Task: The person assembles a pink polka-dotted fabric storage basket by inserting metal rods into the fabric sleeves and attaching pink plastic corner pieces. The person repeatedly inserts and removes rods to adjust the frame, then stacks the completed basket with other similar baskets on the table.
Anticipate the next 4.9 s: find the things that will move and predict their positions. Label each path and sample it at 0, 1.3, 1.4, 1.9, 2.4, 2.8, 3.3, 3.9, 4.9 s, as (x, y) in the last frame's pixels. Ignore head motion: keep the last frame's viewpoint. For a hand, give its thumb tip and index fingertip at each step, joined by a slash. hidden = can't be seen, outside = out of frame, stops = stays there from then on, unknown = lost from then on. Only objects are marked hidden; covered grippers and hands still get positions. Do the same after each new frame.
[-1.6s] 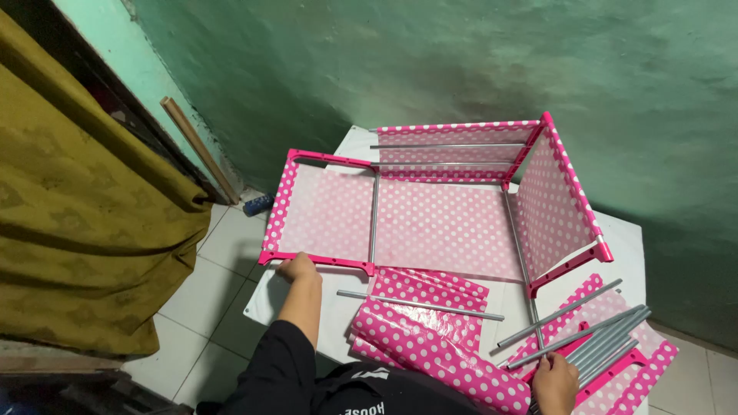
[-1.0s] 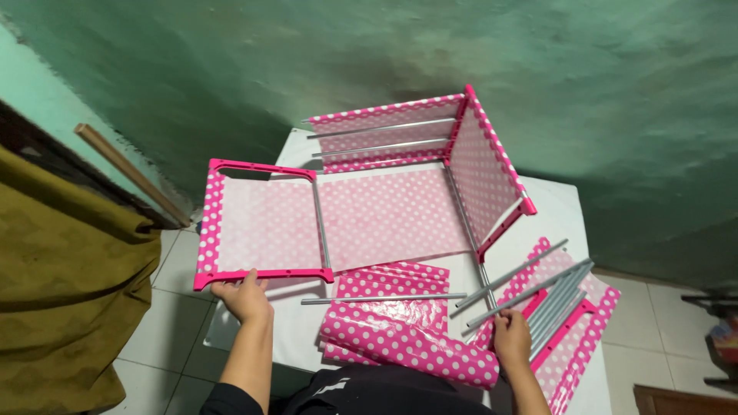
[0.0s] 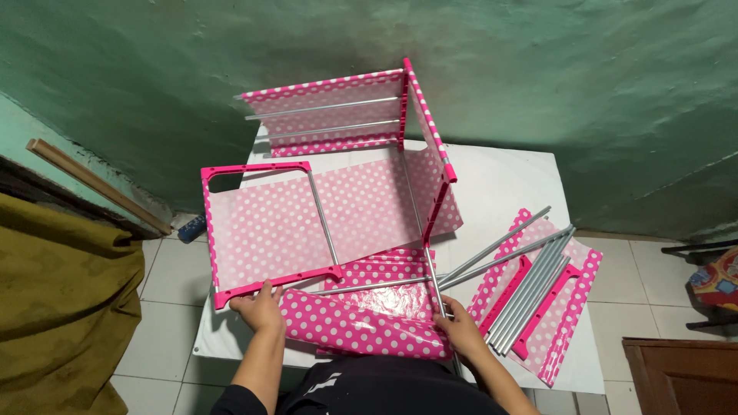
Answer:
pink bracket frame with long polka-dot fabric: (270, 233) (288, 231) (289, 233) (279, 239) stops
polka-dot side panel with pink bracket: (427, 161) (448, 159) (458, 161) (471, 165) (472, 170) (477, 169) (477, 172) (477, 174) (453, 181)
pink polka-dot fabric sleeve: (331, 113) (343, 119) (354, 121) (372, 123) (374, 127) (377, 119) (376, 127) (377, 130) (360, 126)
pink plastic bracket: (404, 104) (415, 105) (428, 109) (447, 118) (450, 126) (455, 121) (455, 124) (452, 127) (438, 124)
silver metal rod: (438, 297) (473, 301) (479, 312) (481, 325) (482, 330) (477, 323) (481, 327) (481, 331) (519, 307)
silver metal rod: (323, 108) (335, 118) (347, 116) (365, 113) (371, 116) (373, 109) (373, 116) (371, 117) (355, 120)
silver metal rod: (327, 130) (340, 139) (350, 138) (365, 140) (371, 142) (372, 135) (372, 140) (370, 143) (356, 142)
left hand: (268, 284)/(247, 290) (284, 289)/(287, 299) (286, 291)/(280, 294) (474, 241)/(468, 227) (471, 238)/(467, 235) (475, 247)/(473, 238) (478, 250)/(474, 239) (472, 253)/(468, 242) (447, 254)/(445, 247)
right hand: (436, 317)/(438, 299) (467, 272)/(461, 283) (471, 278)/(460, 288) (475, 285)/(474, 299) (471, 288)/(473, 307) (470, 290)/(471, 309) (474, 294)/(476, 312) (474, 301)/(475, 319) (527, 285)/(547, 280)

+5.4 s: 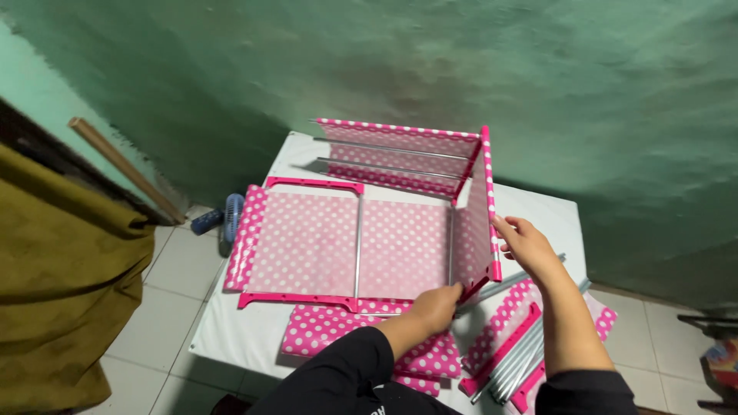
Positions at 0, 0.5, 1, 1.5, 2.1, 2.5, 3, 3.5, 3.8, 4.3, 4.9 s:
polka-dot side panel with pink bracket: (475, 225) (504, 214) (506, 220) (460, 237) (489, 230) (500, 261) (536, 269) (496, 245) (432, 251) (464, 269) (488, 276)
pink polka-dot fabric sleeve: (398, 158) (412, 133) (410, 113) (351, 162) (313, 235) (325, 240) (327, 244) (329, 248) (313, 257) (331, 243) (346, 240)
pink plastic bracket: (470, 167) (498, 136) (519, 127) (445, 163) (455, 170) (481, 200) (472, 187) (402, 160) (358, 173) (365, 172) (371, 192)
silver metal rod: (392, 149) (406, 130) hidden hidden hidden hidden hidden hidden hidden hidden hidden
left hand: (456, 304)/(457, 296) (357, 312)/(364, 297) (446, 241)/(442, 212) (436, 215)/(428, 196) (462, 202)/(471, 167) (471, 193)/(477, 190) (457, 184)/(469, 179) (400, 168)/(409, 153) (350, 177)/(355, 166) (364, 174)/(372, 154) (364, 192)/(374, 175)
right hand: (506, 225)/(502, 227) (528, 224)/(527, 231) (498, 268)/(497, 269) (431, 278)/(449, 261) (501, 251)/(509, 238) (517, 249)/(510, 258) (641, 273)/(609, 258) (652, 306)/(569, 303) (561, 351)/(517, 340) (594, 378)/(552, 355) (514, 347)/(520, 329)

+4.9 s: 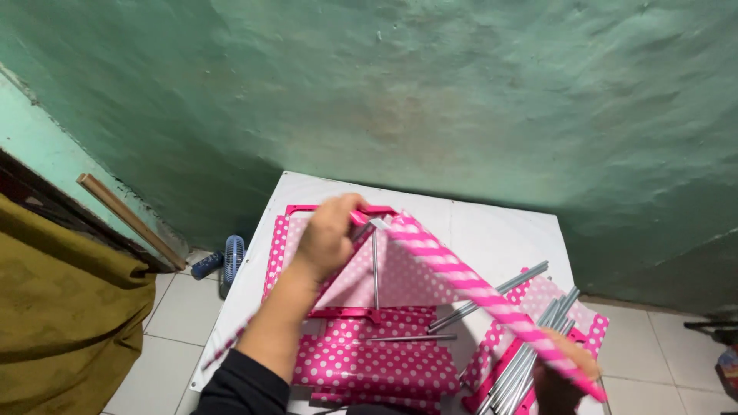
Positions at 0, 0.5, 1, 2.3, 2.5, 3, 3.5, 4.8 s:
polka-dot side panel with pink bracket: (473, 288) (463, 281) (466, 278) (460, 317) (466, 315) (465, 319) (464, 319) (468, 314)
pink polka-dot fabric sleeve: (340, 265) hidden hidden (359, 335) (360, 334) (357, 338) (358, 339) (363, 337)
pink plastic bracket: (359, 218) (365, 213) (380, 221) (391, 318) (391, 317) (389, 322) stops
left hand: (352, 219)/(359, 203) (372, 218)/(368, 203) (377, 220)/(384, 203) (408, 225)/(402, 235) stops
right hand: (508, 358)/(512, 340) (549, 366)/(549, 331) (547, 311)/(517, 312) (526, 302)/(524, 327) (533, 302)/(527, 325) (530, 306)/(521, 325) (527, 307)/(520, 329) (540, 310)/(531, 332)

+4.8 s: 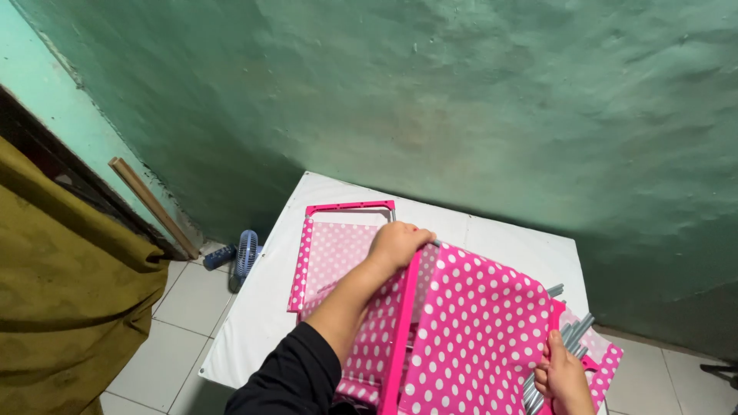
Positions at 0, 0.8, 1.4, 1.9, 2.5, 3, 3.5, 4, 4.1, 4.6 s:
polka-dot side panel with pink bracket: (482, 329) (481, 329) (496, 308) (510, 320) (516, 306) (502, 316) (539, 286) (478, 295) (476, 289) (475, 253)
pink polka-dot fabric sleeve: (375, 340) (385, 335) (373, 328) (387, 335) (363, 307) (383, 336) (334, 263) (322, 250) (331, 254) (430, 300)
pink plastic bracket: (402, 329) (424, 329) (412, 306) (432, 325) (408, 320) (432, 325) (414, 300) (424, 292) (432, 293) (522, 324)
left hand: (434, 232)/(422, 242) (444, 236)/(431, 247) (437, 216)/(437, 232) (452, 221)/(444, 228) (459, 220)/(439, 229) (453, 212)/(447, 214) (443, 208)/(424, 216) (437, 219)/(424, 222) (447, 230)/(432, 229) (408, 254)/(395, 220)
right hand: (555, 332)/(544, 353) (538, 330)/(532, 350) (571, 331)/(550, 339) (564, 317)/(559, 338) (541, 317)/(536, 336) (557, 316)/(545, 335) (556, 321)/(548, 337) (508, 333)/(503, 339) (516, 326)/(520, 323) (527, 317)/(522, 305)

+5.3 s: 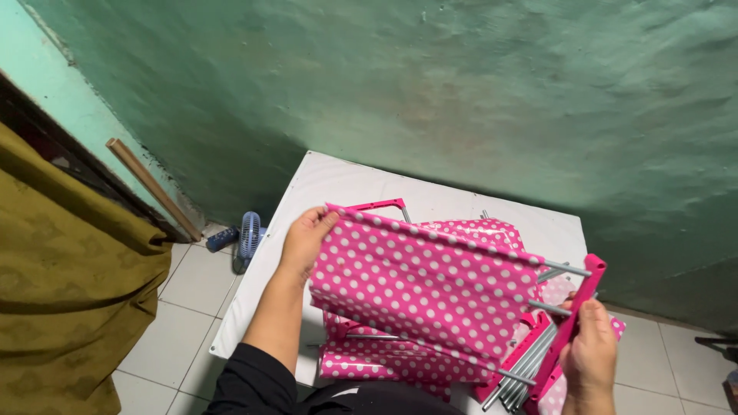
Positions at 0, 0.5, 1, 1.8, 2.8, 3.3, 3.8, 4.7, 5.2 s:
pink polka-dot fabric sleeve: (421, 288) (409, 282) (280, 218) (363, 225) (418, 349) (419, 350) (417, 332) stops
pink plastic bracket: (567, 329) (562, 336) (558, 350) (515, 341) (523, 328) (547, 296) (423, 264) (362, 244) (377, 204)
silver metal rod: (563, 267) (544, 267) (501, 245) (506, 274) (464, 252) (476, 235) (507, 148) (437, 284) (497, 335)
silver metal rod: (549, 308) (533, 308) (489, 273) (498, 300) (452, 272) (466, 259) (512, 190) (418, 301) (545, 292)
silver metal rod: (507, 373) (496, 379) (461, 345) (447, 334) (398, 300) (438, 310) (533, 243) (380, 320) (590, 168)
left hand: (333, 214)/(339, 212) (368, 245)/(335, 199) (194, 185)/(166, 152) (268, 186)/(254, 163) (352, 336)/(348, 311) (382, 366)/(390, 350) (446, 270)/(432, 230) (365, 244)/(364, 244) (341, 203)/(375, 218)
right hand: (592, 303)/(577, 297) (584, 308)/(565, 302) (577, 311)/(559, 309) (534, 285)/(539, 290) (498, 365)/(516, 350) (532, 322)/(535, 321) (437, 321)/(446, 301) (487, 322)/(481, 326) (510, 355)/(517, 329)

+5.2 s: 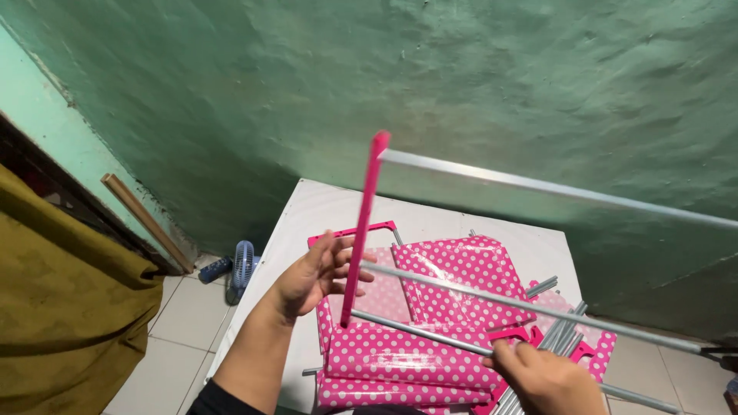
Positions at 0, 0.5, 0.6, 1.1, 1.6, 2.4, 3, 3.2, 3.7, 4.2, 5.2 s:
pink plastic bracket: (362, 231) (365, 260) (347, 243) (299, 256) (320, 266) (358, 250) (375, 221) (375, 223) (354, 285) (370, 274) (332, 283)
silver metal rod: (484, 352) (434, 365) (425, 343) (558, 381) (542, 383) hidden hidden hidden hidden hidden hidden
silver metal rod: (525, 305) (474, 352) (456, 345) (435, 288) (435, 306) (454, 338) (513, 267) (483, 286) (491, 337) (462, 348) (541, 371)
silver metal rod: (553, 188) (515, 298) (459, 265) (423, 199) (437, 226) (480, 257) (467, 357) (437, 351) (488, 252) (500, 273) (456, 246)
left hand: (327, 232)/(360, 243) (365, 273)/(363, 274) (346, 254)/(344, 254) (301, 240)/(309, 258) (327, 256)/(328, 273) (360, 265)/(358, 272) (366, 236)/(369, 233) (358, 250)/(357, 245) (345, 240)/(364, 256) (376, 265)/(380, 246) (335, 263)/(347, 252)
right hand: (498, 370)/(502, 344) (447, 371)/(459, 388) (468, 351)/(470, 362) (556, 366)/(565, 362) (530, 378)/(546, 370) (459, 353)/(473, 353) (498, 265)/(521, 274) (489, 299)/(498, 301) (484, 341)/(503, 341) (479, 359)/(487, 364) (584, 340)/(610, 338)

